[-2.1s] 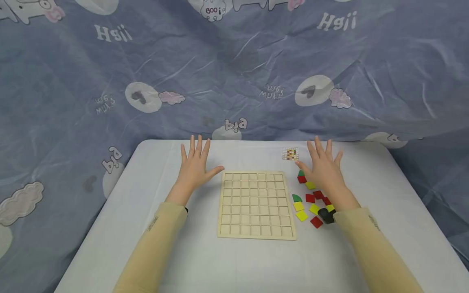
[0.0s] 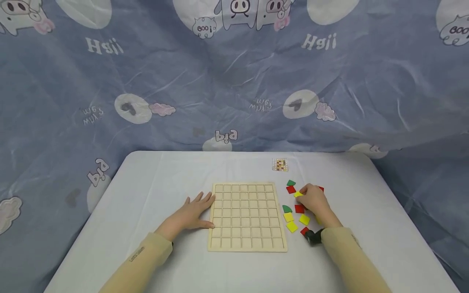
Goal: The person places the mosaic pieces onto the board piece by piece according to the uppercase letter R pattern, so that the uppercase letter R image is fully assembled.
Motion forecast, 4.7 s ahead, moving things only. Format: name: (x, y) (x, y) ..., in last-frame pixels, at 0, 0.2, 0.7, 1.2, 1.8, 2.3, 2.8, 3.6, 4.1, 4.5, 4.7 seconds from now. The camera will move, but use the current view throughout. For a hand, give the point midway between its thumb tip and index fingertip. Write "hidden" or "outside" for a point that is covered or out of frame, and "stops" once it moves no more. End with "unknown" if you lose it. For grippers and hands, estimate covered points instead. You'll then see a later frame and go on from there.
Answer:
yellow square tile: (298, 195) (298, 194) (271, 188) (238, 194) stops
red square tile: (291, 190) (291, 190) (291, 190) (291, 190) (291, 190) (290, 189) (290, 188) (288, 189) (257, 190) (245, 194) (243, 195)
right hand: (305, 197) (305, 198) (278, 189) (245, 193) (241, 195) (270, 184) (299, 191) (296, 192) (264, 189) (251, 192) (249, 193)

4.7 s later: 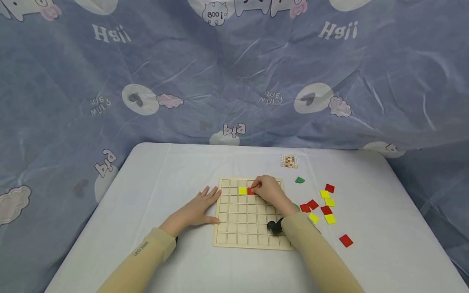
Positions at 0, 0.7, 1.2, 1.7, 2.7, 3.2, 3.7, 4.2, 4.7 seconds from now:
yellow square tile: (325, 194) (325, 194) (325, 194) (324, 192) (285, 185) (260, 190) stops
right hand: (257, 190) (279, 183) (330, 193) (334, 197) (292, 185) (266, 188) (271, 185) (306, 177) (305, 180)

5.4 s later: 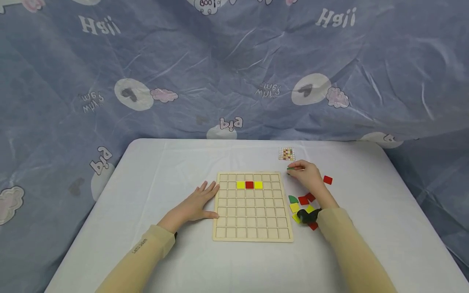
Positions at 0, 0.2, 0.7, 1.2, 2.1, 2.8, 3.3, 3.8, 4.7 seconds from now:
green quarter-circle tile: (290, 170) (281, 173) (268, 184) stops
red square tile: hidden hidden hidden hidden (311, 196) (315, 197) (293, 189) (269, 191) (268, 193)
right hand: (293, 170) (284, 173) (272, 181) (271, 184) (309, 195) (316, 199) (296, 189) (273, 189) (276, 191)

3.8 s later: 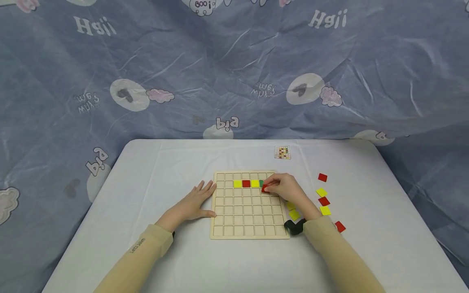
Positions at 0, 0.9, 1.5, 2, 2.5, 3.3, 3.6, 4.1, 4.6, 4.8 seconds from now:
green quarter-circle tile: (289, 197) (289, 197) (289, 197) (288, 196) (289, 197) (266, 200) stops
right hand: (270, 187) (273, 189) (298, 190) (291, 198) (293, 198) (273, 198) (271, 199) (271, 200) (293, 189) (305, 196)

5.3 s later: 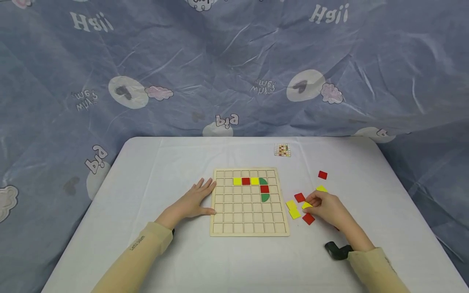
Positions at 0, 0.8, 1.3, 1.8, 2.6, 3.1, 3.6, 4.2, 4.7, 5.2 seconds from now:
yellow square tile: (307, 206) (291, 196) (262, 193) (256, 198) stops
red square tile: (300, 198) (300, 198) (300, 198) (300, 198) (300, 197) (299, 197) (300, 199) (274, 188) (248, 193) (247, 197)
right hand: (311, 208) (296, 195) (268, 191) (261, 196) (286, 187) (303, 197) (303, 201) (280, 188) (253, 192) (251, 196)

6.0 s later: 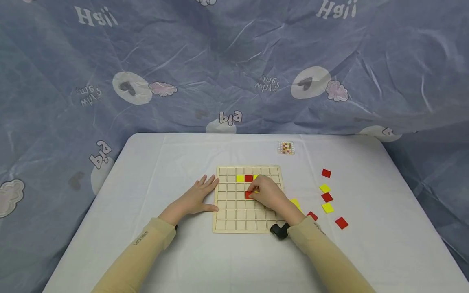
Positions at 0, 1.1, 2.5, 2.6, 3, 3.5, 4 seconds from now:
yellow square tile: (295, 202) (294, 202) (270, 191) (260, 191) (241, 193) stops
right hand: (253, 195) (299, 202) (275, 192) (266, 191) (246, 192) (245, 195) (267, 186)

